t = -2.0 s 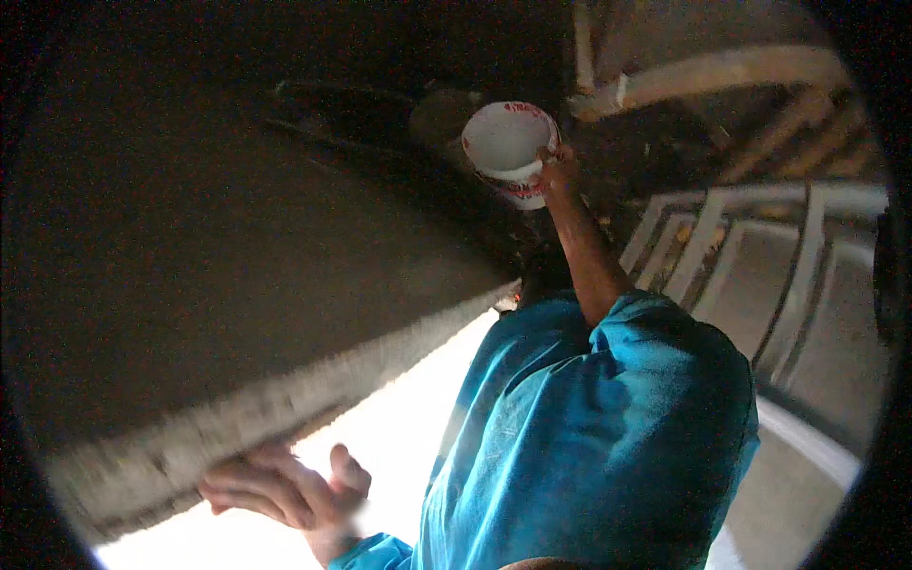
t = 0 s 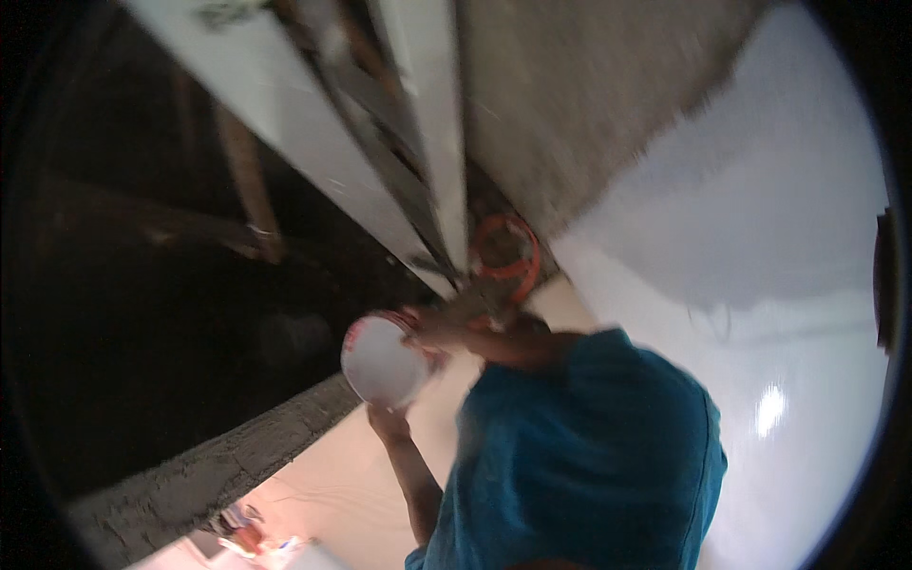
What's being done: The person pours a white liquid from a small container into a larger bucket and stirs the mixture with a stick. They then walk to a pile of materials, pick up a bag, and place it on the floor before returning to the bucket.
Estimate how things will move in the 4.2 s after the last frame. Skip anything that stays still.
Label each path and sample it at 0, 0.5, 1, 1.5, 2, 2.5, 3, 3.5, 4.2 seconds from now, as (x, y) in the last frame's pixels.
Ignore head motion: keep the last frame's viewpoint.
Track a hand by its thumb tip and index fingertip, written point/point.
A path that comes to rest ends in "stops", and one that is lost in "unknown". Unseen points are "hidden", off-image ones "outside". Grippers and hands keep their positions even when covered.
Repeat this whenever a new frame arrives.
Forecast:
small white paint pail with red handle: (389, 359) (409, 354) (429, 381) (445, 381) (418, 421) (340, 495) (270, 508) (223, 531) outside
left hand: (381, 396)/(377, 386) (411, 381)/(409, 381) (437, 403)/(434, 399) (481, 550)/(483, 544) outside outside outside outside outside/(252, 567)
right hand: (406, 343)/(400, 321) (425, 344)/(426, 342) (409, 391)/(411, 387) (431, 352)/(436, 351) (399, 406)/(399, 405) (327, 484)/(330, 487) (243, 497)/(248, 495) (214, 528)/(215, 524) outside

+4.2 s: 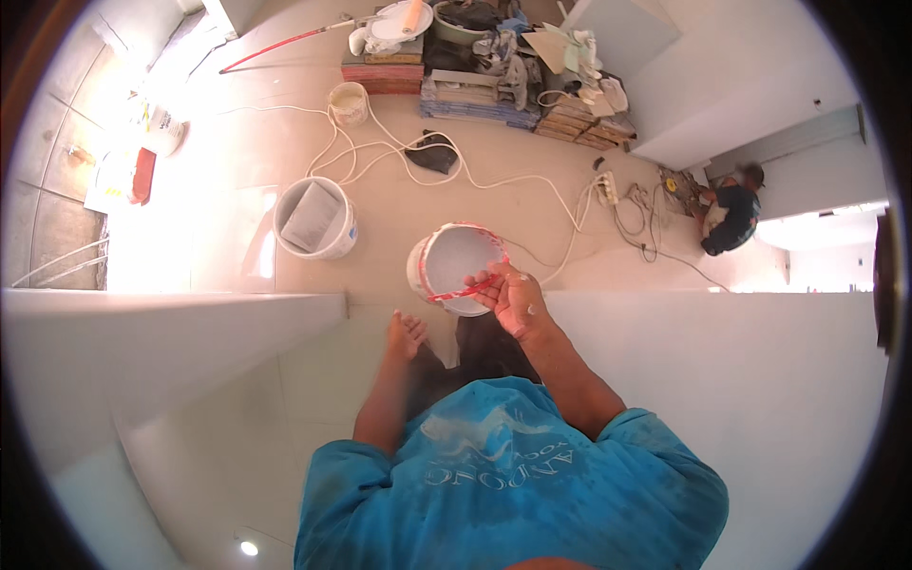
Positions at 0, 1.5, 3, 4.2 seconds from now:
small white paint pail with red handle: (459, 268) (380, 259) (383, 267) (404, 135)
left hand: (397, 312)/(412, 315) (417, 302)/(425, 296) (419, 293)/(426, 292) (413, 232)/(418, 240)
right hand: (494, 265)/(488, 263) (327, 208)/(329, 215) (341, 245)/(342, 248) (396, 118)/(401, 119)

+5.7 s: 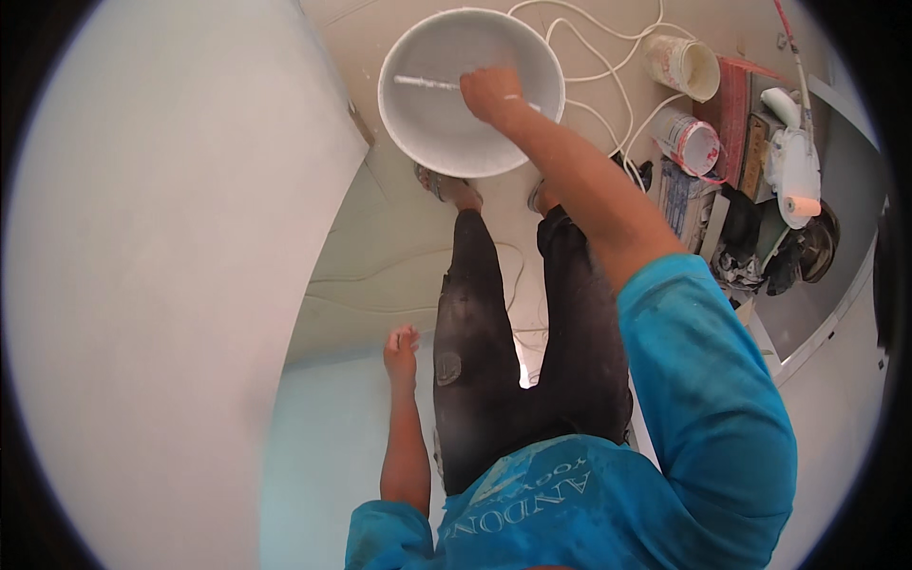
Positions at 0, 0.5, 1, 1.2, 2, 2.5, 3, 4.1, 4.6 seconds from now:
flat paint-covered stirring board: (465, 90) (480, 92) (460, 112) (477, 93) (474, 91) (470, 78) (447, 79) (467, 102) (455, 85)
left hand: (407, 328)/(412, 327) (421, 332)/(427, 329) (429, 325)/(436, 321) (426, 319)/(433, 315) (428, 313)/(435, 307) (426, 319)/(433, 312) (423, 315)/(430, 311) (421, 310)/(427, 306) (425, 308)/(429, 303)
right hand: (477, 86)/(477, 87) (491, 119)/(494, 109) (466, 112)/(462, 119) (467, 92)/(471, 99) (496, 105)/(494, 97) (479, 82)/(475, 77) (464, 99)/(468, 84) (457, 112)/(467, 109) (461, 103)/(458, 93)

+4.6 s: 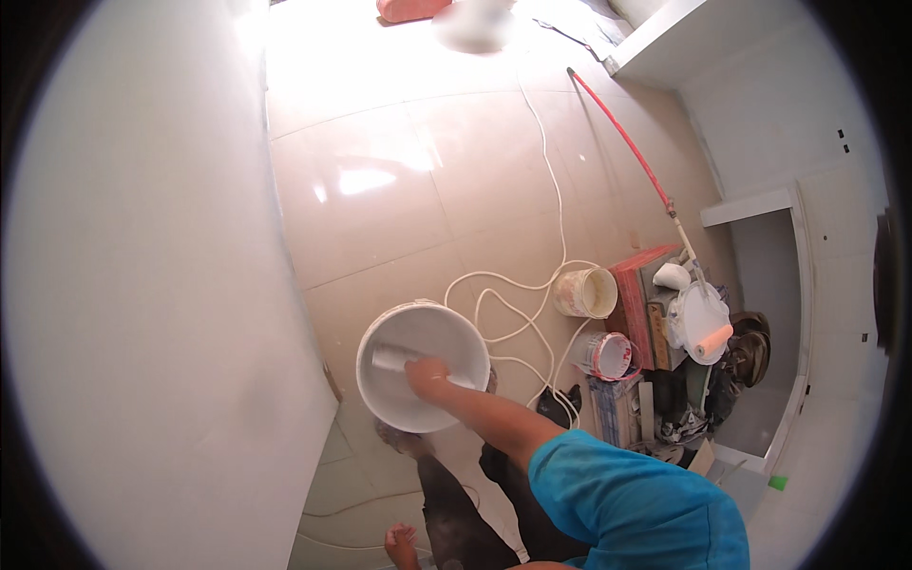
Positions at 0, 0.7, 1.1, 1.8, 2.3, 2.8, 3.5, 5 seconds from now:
flat paint-covered stirring board: (416, 365) (419, 364) (417, 365) (415, 398) (425, 376) (400, 362) (435, 354) (412, 396)
right hand: (421, 378)/(418, 370) (418, 382)/(418, 374) (421, 365)/(421, 359) (419, 403)/(418, 402) (421, 379)/(427, 376) (413, 377)/(411, 370) (442, 368)/(439, 364) (422, 403)/(423, 402)

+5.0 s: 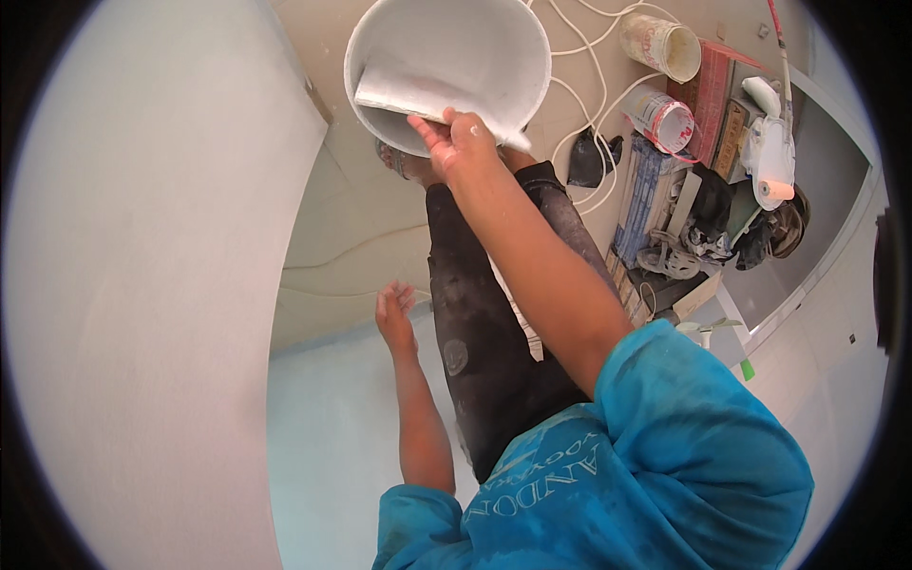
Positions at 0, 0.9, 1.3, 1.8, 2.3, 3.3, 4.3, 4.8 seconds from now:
flat paint-covered stirring board: (435, 104) (462, 72) (474, 79) (455, 79) (432, 51) (437, 78) (449, 93) (451, 66)
left hand: (388, 290)/(396, 282) (387, 290)/(394, 280) (388, 291)/(396, 283) (382, 291)/(394, 283) (379, 287)/(389, 279) (375, 271)/(375, 263) (374, 282)/(384, 274) (368, 289)/(383, 280)
right hand: (449, 115)/(448, 115) (468, 85)/(461, 75) (489, 83)/(482, 69) (461, 69)/(462, 63) (442, 82)/(458, 64) (427, 69)/(441, 67) (454, 115)/(451, 101) (453, 72)/(445, 65)

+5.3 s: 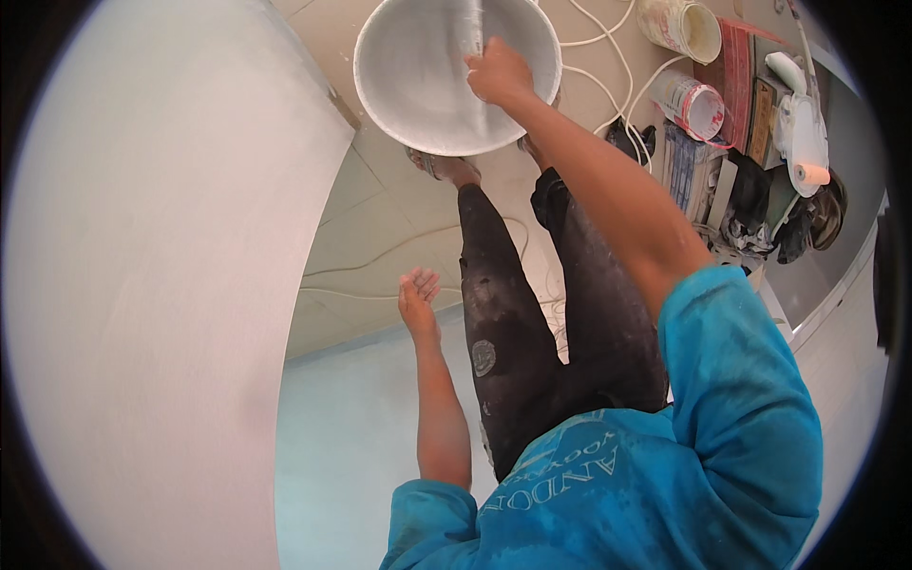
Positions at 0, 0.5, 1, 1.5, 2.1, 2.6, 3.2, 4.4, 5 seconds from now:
flat paint-covered stirring board: (473, 43) (447, 98) (469, 67) (467, 68) (477, 67) (464, 75) (474, 77) (438, 60) (436, 59)
left hand: (403, 278)/(419, 270) (414, 275)/(428, 267) (421, 271)/(429, 262) (418, 267)/(432, 258) (420, 285)/(431, 277) (461, 287)/(448, 279) (441, 296)/(447, 288) (554, 352)/(511, 333) (509, 384)/(498, 365)
right hand: (471, 67)/(484, 58) (461, 109)/(455, 110) (465, 70)/(469, 67) (462, 100)/(463, 89) (478, 96)/(477, 89) (470, 78)/(467, 69) (479, 87)/(484, 78) (457, 75)/(456, 62) (444, 70)/(440, 63)

